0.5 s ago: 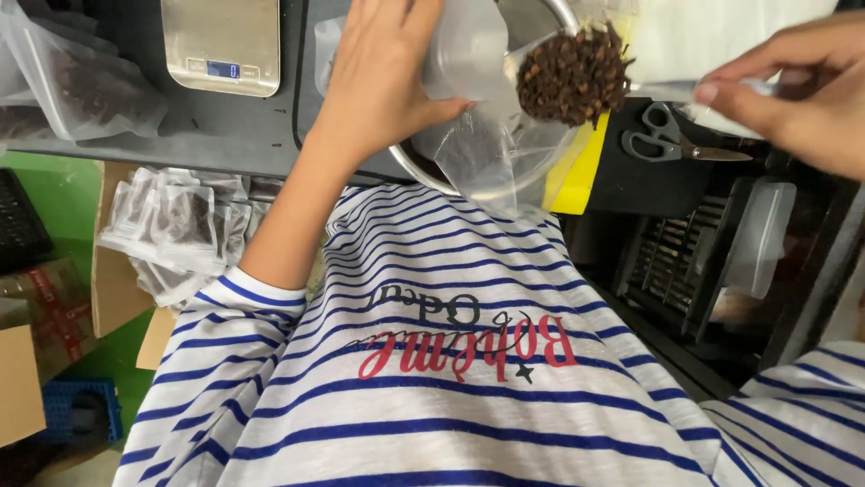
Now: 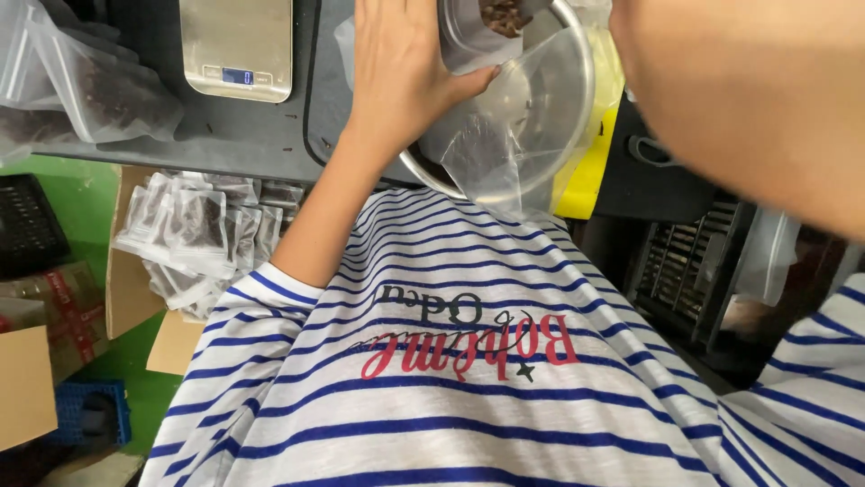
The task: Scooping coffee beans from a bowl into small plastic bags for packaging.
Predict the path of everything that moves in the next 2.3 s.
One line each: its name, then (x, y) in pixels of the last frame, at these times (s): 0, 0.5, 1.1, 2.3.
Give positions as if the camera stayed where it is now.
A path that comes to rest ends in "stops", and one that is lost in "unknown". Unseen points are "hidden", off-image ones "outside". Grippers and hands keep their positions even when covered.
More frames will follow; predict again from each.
metal spoon: (642, 58) (662, 14) (660, 100) (597, 43)
small translucent plastic pouch: (382, 34) (287, 2) (196, 1) outside

